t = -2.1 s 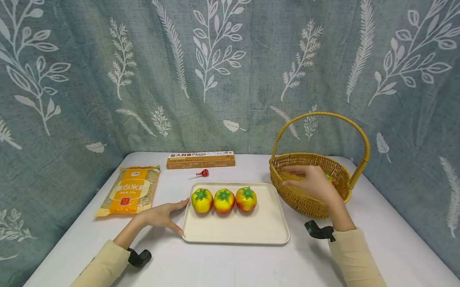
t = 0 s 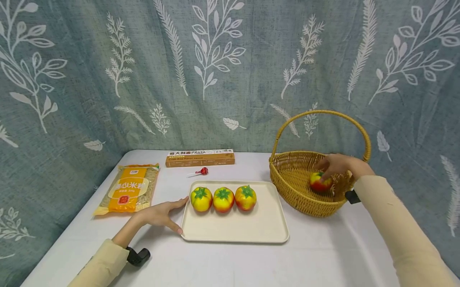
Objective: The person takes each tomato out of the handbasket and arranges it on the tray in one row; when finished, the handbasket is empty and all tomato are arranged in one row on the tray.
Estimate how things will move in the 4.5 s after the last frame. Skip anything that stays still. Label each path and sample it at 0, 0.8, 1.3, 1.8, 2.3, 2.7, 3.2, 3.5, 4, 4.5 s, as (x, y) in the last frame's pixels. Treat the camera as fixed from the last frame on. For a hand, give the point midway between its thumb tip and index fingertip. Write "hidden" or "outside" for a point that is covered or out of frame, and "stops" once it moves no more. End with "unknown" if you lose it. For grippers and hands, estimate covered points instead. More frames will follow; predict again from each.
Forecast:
yellow-red tomato with green stem: (321, 182) (318, 180) (311, 174) (303, 170) (298, 172) (294, 173) (287, 179) (280, 185) (271, 194) (269, 201)
right hand: (317, 173) (317, 173) (313, 168) (309, 164) (304, 167) (300, 169) (292, 176) (286, 181) (275, 190) (273, 196)

